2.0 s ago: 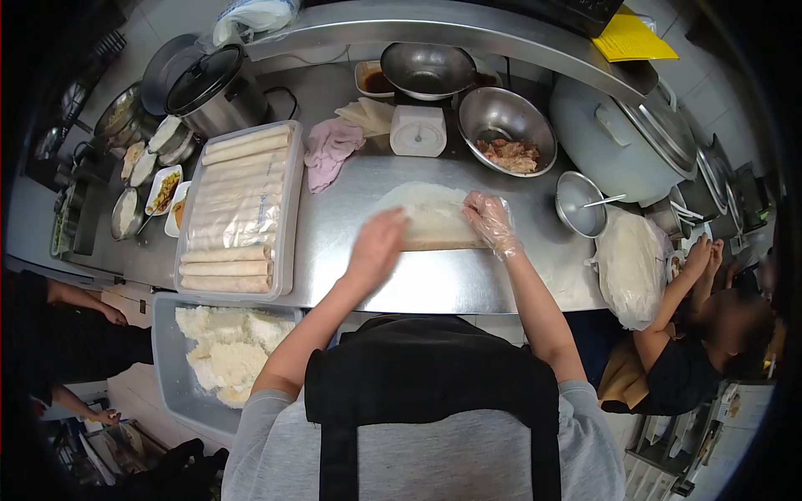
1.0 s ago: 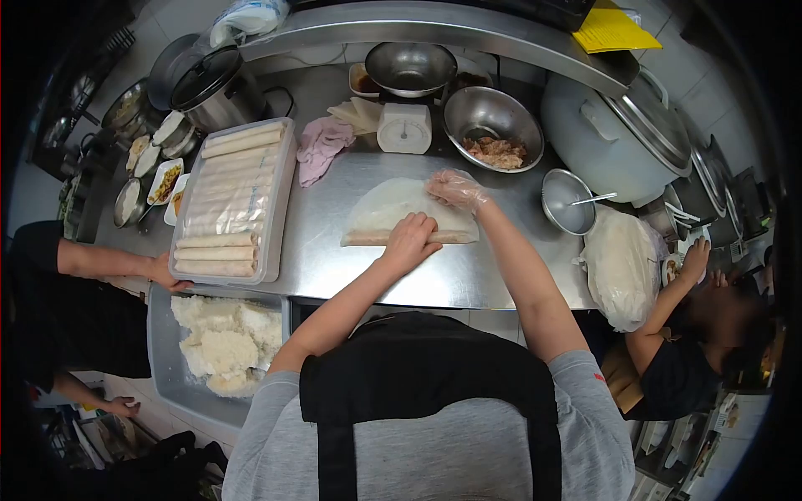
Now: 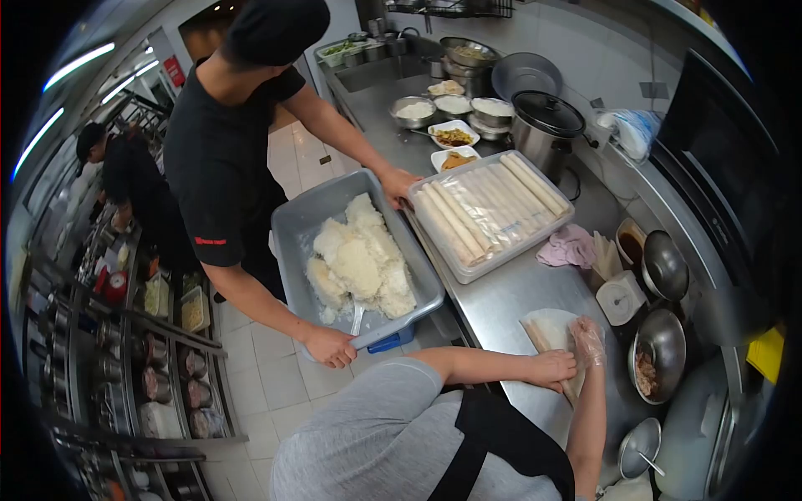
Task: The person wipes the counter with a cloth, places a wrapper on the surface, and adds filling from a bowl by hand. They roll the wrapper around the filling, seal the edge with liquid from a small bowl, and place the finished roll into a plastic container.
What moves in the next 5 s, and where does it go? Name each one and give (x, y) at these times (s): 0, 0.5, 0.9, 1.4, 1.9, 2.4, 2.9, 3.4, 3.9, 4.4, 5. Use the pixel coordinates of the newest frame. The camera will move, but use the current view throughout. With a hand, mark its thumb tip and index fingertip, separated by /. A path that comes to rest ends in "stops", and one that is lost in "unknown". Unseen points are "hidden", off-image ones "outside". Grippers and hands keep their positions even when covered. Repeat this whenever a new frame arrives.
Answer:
left hand: (557, 389)/(567, 373) (542, 364)/(551, 349) (529, 344)/(539, 332) (537, 356)/(547, 346) (543, 367)/(552, 356) (552, 381)/(562, 369) (561, 397)/(571, 385) (566, 408)/(576, 397) (533, 351)/(541, 340) (538, 359)/(547, 347) (526, 336)/(533, 329)
right hand: (571, 321)/(574, 323) (572, 317)/(575, 325) (572, 314)/(573, 320) (571, 314)/(574, 321) (573, 316)/(574, 322) (572, 317)/(575, 323) (574, 315)/(574, 318) (572, 319)/(575, 326) (545, 360)/(555, 356) (551, 378)/(564, 373) (568, 391)/(574, 393)

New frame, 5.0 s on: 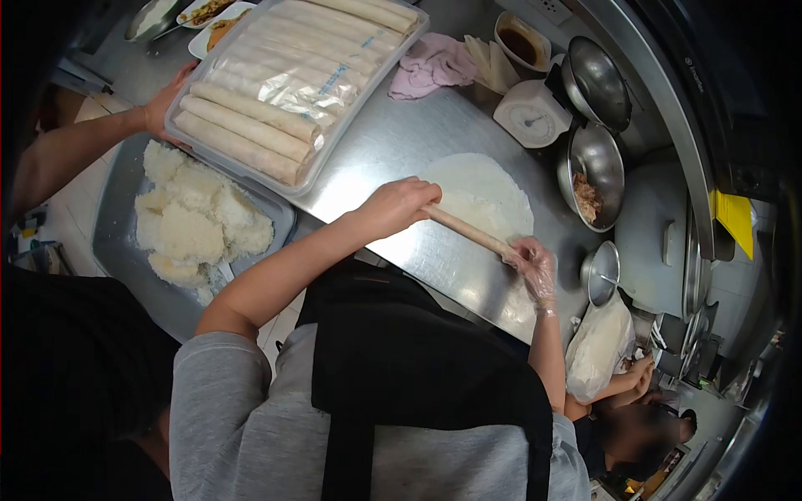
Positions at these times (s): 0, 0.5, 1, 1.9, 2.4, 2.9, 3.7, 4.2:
spring roll in thin white wrapper: (461, 227) (472, 223) (474, 209) (484, 196) (458, 226) stops
left hand: (427, 216)/(432, 204) (457, 241)/(480, 221) (467, 226)/(486, 200) (478, 205)/(497, 197) (460, 234)/(477, 221) (455, 256)/(480, 238) (452, 270)/(474, 232) (453, 272)/(473, 233)
right hand: (507, 253)/(515, 253) (517, 243)/(521, 243) (513, 237)/(518, 228) (540, 223)/(545, 215) (502, 248)/(503, 236) (498, 247)/(500, 241) (578, 249)/(590, 262) (499, 234)/(516, 228)

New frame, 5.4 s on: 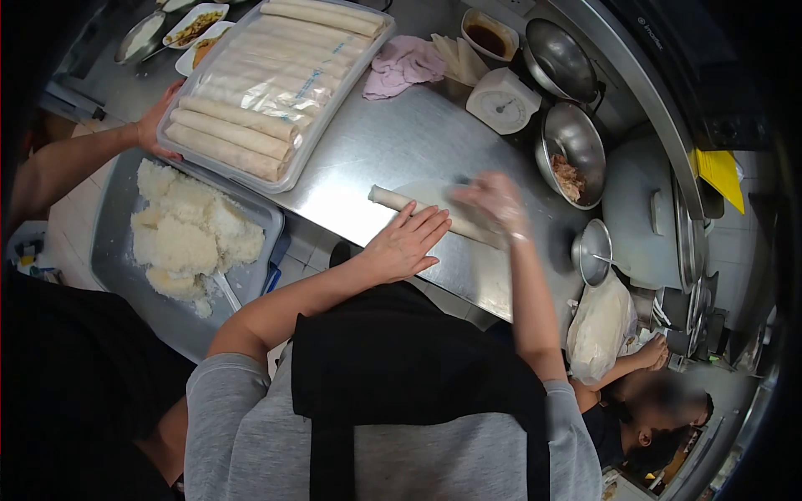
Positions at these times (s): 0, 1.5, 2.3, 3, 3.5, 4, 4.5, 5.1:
spring roll in thin white wrapper: (441, 218) (450, 222) (435, 222) (446, 220) (438, 200) (438, 200) (423, 218) (384, 229)
left hand: (436, 257)/(449, 217) (438, 257)/(452, 220) (432, 256)/(447, 224) (428, 238)/(448, 217) (433, 215)/(450, 205) (434, 202)/(445, 195) (413, 201)/(427, 186) (402, 270)/(418, 234)
right hand: (457, 192)/(480, 196) (596, 243)/(604, 251) (406, 194)/(420, 173) (508, 231)/(522, 225) (465, 207)/(466, 201) (463, 207)/(464, 206) (467, 218)/(469, 216) (429, 233)/(425, 223)

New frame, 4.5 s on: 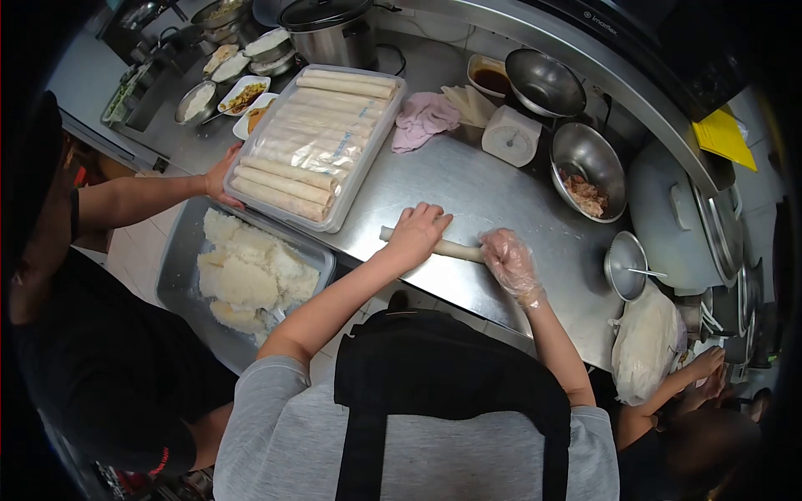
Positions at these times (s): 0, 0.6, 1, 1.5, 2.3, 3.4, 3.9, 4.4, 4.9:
spring roll in thin white wrapper: (449, 248) (416, 260) (430, 229) (454, 191) (435, 168) (413, 152) (426, 177) (436, 171) (426, 192)
left hand: (439, 235)/(450, 220) (434, 297)/(445, 262) (451, 232)/(441, 189) (494, 190)/(483, 173) (469, 138)/(476, 128) (449, 120)/(436, 85) (463, 126)/(447, 149) (458, 160)/(457, 152) (481, 168)/(482, 162)
right hand: (486, 243)/(487, 241) (456, 262)/(451, 252) (524, 236)/(527, 223) (537, 236)/(540, 220) (432, 145)/(437, 119) (439, 150)/(440, 113) (446, 173)/(436, 170) (435, 156)/(434, 139) (468, 174)/(457, 140)

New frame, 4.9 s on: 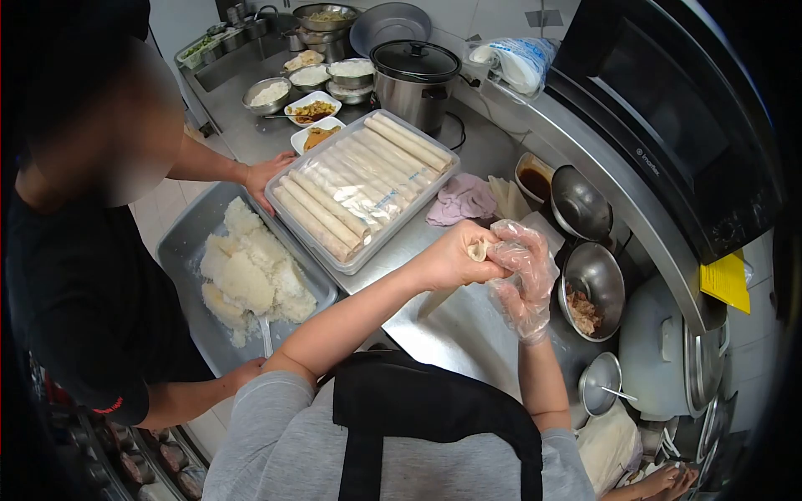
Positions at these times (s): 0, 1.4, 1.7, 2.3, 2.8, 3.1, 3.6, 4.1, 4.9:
spring roll in thin white wrapper: (451, 278) (433, 310) (454, 282) (449, 291) (440, 311) (443, 279) (453, 343) (436, 263) (439, 294)
left hand: (503, 271)/(505, 267) (483, 306)/(487, 301) (481, 290)/(485, 227) (493, 291)/(485, 287) (490, 285)/(491, 285) (414, 220)/(440, 201) (445, 351)/(464, 342) (460, 245)/(449, 245) (474, 270)/(476, 260)
right hand: (493, 277)/(493, 245) (448, 309)/(454, 278) (439, 304)/(453, 264) (468, 295)/(471, 268) (456, 291)/(464, 266) (463, 329)/(446, 306) (497, 303)/(484, 289) (424, 304)/(424, 288) (454, 283)/(453, 262)

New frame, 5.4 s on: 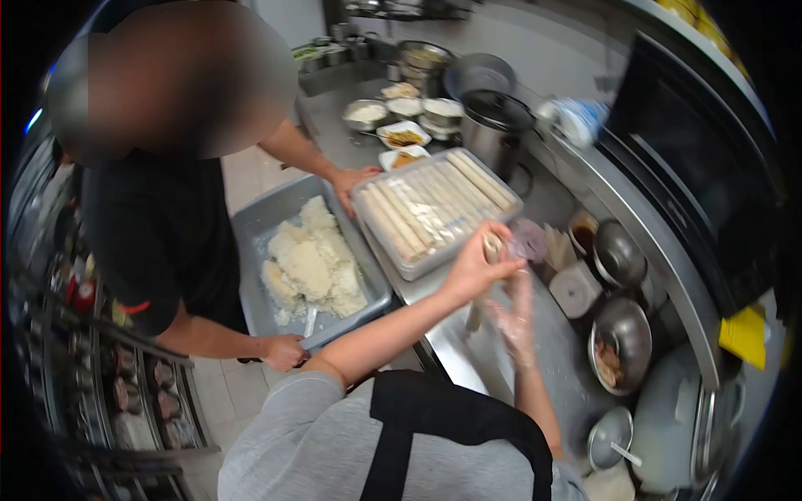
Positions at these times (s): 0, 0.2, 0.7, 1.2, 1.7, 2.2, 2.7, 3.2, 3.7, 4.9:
spring roll in thin white wrapper: (484, 282) (519, 288) (518, 294) (509, 302) (525, 304) (539, 327) (576, 384) (578, 403) (494, 319) (415, 199)
left hand: (515, 264)/(511, 230) (544, 267)/(546, 224) (549, 303)/(542, 300) (544, 307)/(543, 311) (555, 321)/(553, 323) (563, 349)/(564, 350) (573, 375)/(578, 372) (583, 393)/(582, 391) (469, 265)/(489, 286) (443, 261)/(460, 246)
right hand: (497, 286)/(507, 269) (499, 301)/(487, 298) (531, 319)/(540, 290) (531, 313)/(538, 296) (553, 325)/(557, 306) (555, 346)/(568, 328) (558, 368)/(571, 358) (573, 388)/(590, 372) (521, 362)/(525, 345) (532, 322)/(529, 332)

